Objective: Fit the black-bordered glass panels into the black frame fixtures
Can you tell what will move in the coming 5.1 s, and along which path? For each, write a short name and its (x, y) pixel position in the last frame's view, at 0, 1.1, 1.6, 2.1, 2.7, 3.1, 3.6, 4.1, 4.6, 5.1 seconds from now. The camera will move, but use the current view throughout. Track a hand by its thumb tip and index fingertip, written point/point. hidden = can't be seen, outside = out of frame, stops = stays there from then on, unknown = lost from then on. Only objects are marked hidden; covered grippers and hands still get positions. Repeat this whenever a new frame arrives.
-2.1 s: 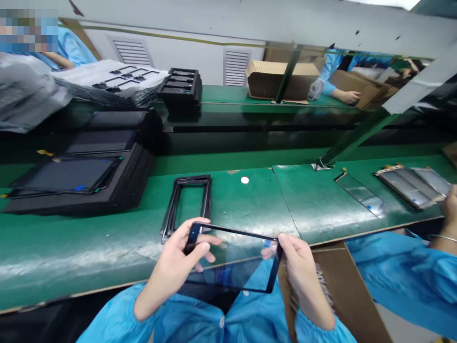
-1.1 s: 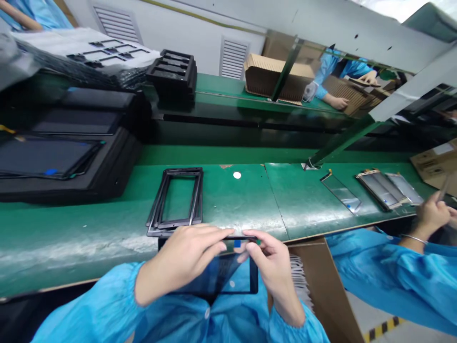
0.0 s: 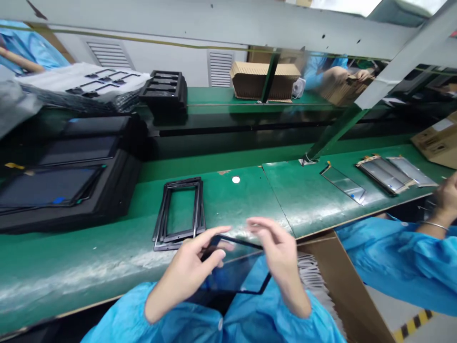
black-bordered glass panel with frame: (234, 266) (214, 211) (46, 155) (78, 150) stops
black-bordered glass panel: hidden hidden (317, 195) (317, 195) (294, 224) (268, 260) (199, 307) hidden hidden (164, 284)
black plastic frame: (181, 212) (181, 212) (181, 212) (181, 212) (180, 212) (221, 245) (225, 242) (232, 258) (237, 261) (236, 256)
left hand: (224, 250)/(230, 228) (183, 231)/(171, 195) (89, 147)/(89, 141) (136, 168)/(134, 162) (166, 192)/(166, 185) (195, 222)/(197, 209) (202, 235)/(206, 216) (207, 239)/(209, 218) (207, 238)/(209, 216) (208, 235)/(209, 215)
right hand: (257, 229)/(249, 225) (252, 210)/(252, 202) (243, 218)/(240, 209) (281, 212)/(281, 201) unknown

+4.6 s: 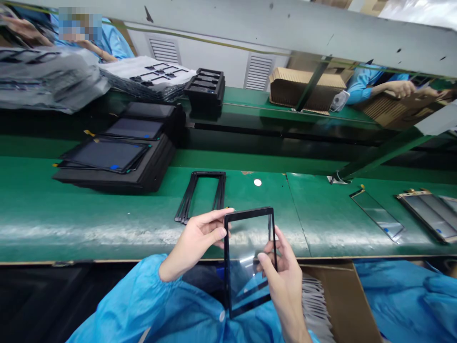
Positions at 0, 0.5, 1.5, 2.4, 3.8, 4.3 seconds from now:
black-bordered glass panel: hidden (250, 249) hidden hidden (328, 254) (288, 225)
black plastic frame: (249, 260) (248, 254) (257, 273) (270, 272) (267, 264) (253, 244)
left hand: (230, 229)/(233, 210) (230, 227)/(232, 208) (239, 249)/(252, 229) (221, 236)/(213, 217) (239, 235)/(242, 221) (225, 222)/(224, 212)
right hand: (261, 250)/(275, 228) (260, 251)/(274, 229) (263, 239)/(259, 228) (304, 247)/(288, 247) (280, 234)/(266, 239) (294, 232)/(284, 226)

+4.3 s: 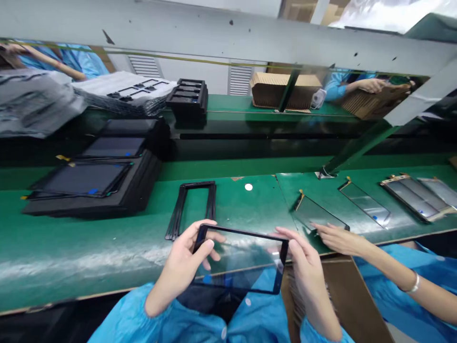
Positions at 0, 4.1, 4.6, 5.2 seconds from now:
black-bordered glass panel: (320, 218) (320, 218) (313, 251) (335, 293)
black plastic frame: (193, 210) (193, 210) (192, 213) (236, 241)
black foam sheet: hidden (81, 175) (71, 174) (71, 174)
left hand: (214, 236)/(213, 225) (92, 123)/(95, 128) (188, 185)/(187, 179) (218, 213)/(221, 196)

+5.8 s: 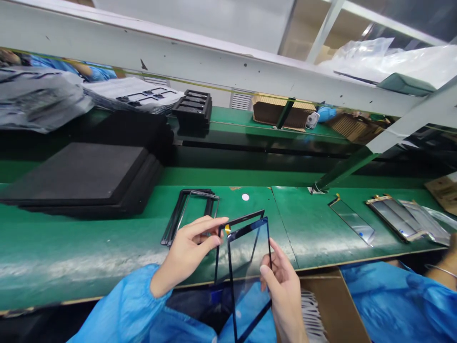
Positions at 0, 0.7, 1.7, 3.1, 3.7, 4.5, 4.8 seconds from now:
black-bordered glass panel: (251, 278) (246, 269) (247, 276) (251, 261) stops
black plastic frame: (239, 252) (244, 266) (242, 281) (234, 270) (230, 270) (227, 269) (226, 266)
left hand: (221, 237)/(227, 221) (227, 240)/(229, 221) (227, 247)/(230, 229) (222, 245)/(213, 231) (218, 246)/(208, 233) (215, 241)/(207, 225) (215, 240)/(206, 224)
right hand: (261, 263)/(268, 240) (259, 264)/(272, 241) (272, 245)/(269, 230) (284, 248)/(274, 256) (281, 249)/(272, 257) (284, 257)/(268, 245) (282, 250)/(269, 242)

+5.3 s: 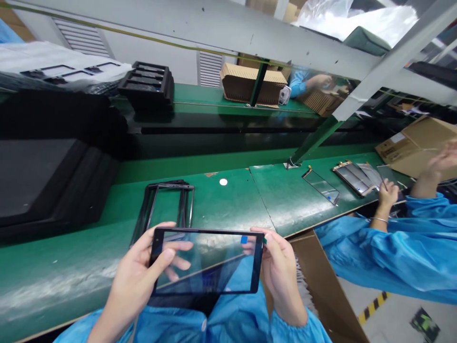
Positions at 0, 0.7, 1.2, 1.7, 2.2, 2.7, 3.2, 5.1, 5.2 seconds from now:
black-bordered glass panel: (206, 262) (208, 272) (194, 274) (211, 276) (218, 279) (218, 258) (215, 268) (257, 239) (241, 245)
black plastic frame: (206, 262) (208, 272) (194, 274) (211, 276) (218, 279) (218, 258) (215, 268) hidden hidden
black plastic frame: (168, 214) (168, 214) (168, 214) (168, 214) (168, 214) (168, 214) (168, 214) (203, 234) (214, 235)
left hand: (181, 241)/(171, 226) (205, 249)/(214, 237) (216, 248)/(230, 239) (205, 239)/(212, 236) (213, 265)/(222, 227) (188, 237)/(187, 221) (218, 249)/(227, 239) (176, 205)/(180, 192) (187, 220)/(192, 204)
right hand: (264, 231)/(250, 230) (252, 237)/(249, 235) (233, 239)/(225, 233) (246, 228)/(233, 244) (224, 242)/(218, 249) (259, 235)/(255, 226) (239, 245)/(235, 238) (266, 245)/(278, 225) (247, 244)/(259, 220)

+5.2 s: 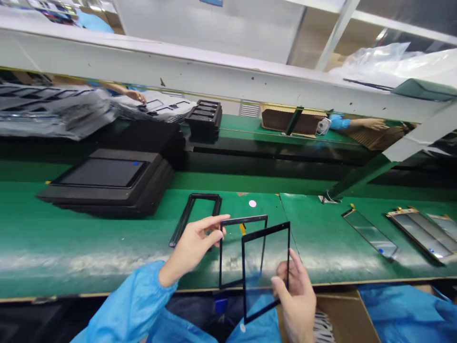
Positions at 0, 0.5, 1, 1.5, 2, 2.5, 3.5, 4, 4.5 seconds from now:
black-bordered glass panel: (266, 272) (252, 276) (252, 278) (250, 274) (247, 274) (245, 274) (249, 296) (235, 272) (234, 269)
black plastic frame: (243, 252) (239, 265) (241, 257) (243, 266) (246, 273) (245, 273) (249, 296) (235, 272) (234, 269)
left hand: (225, 230)/(229, 217) (224, 238)/(227, 222) (224, 241)/(226, 224) (228, 243)/(230, 226) (227, 240)/(228, 222) (228, 242)/(229, 225) (236, 277)/(248, 241) (220, 251)/(213, 232) (219, 248)/(220, 221)
right hand: (273, 273)/(289, 251) (259, 277)/(273, 253) (259, 277)/(273, 253) (259, 275)/(272, 252) (256, 274)/(269, 251) (259, 272)/(271, 250) (253, 260)/(250, 242) (283, 256)/(272, 267) (277, 261)/(272, 253)

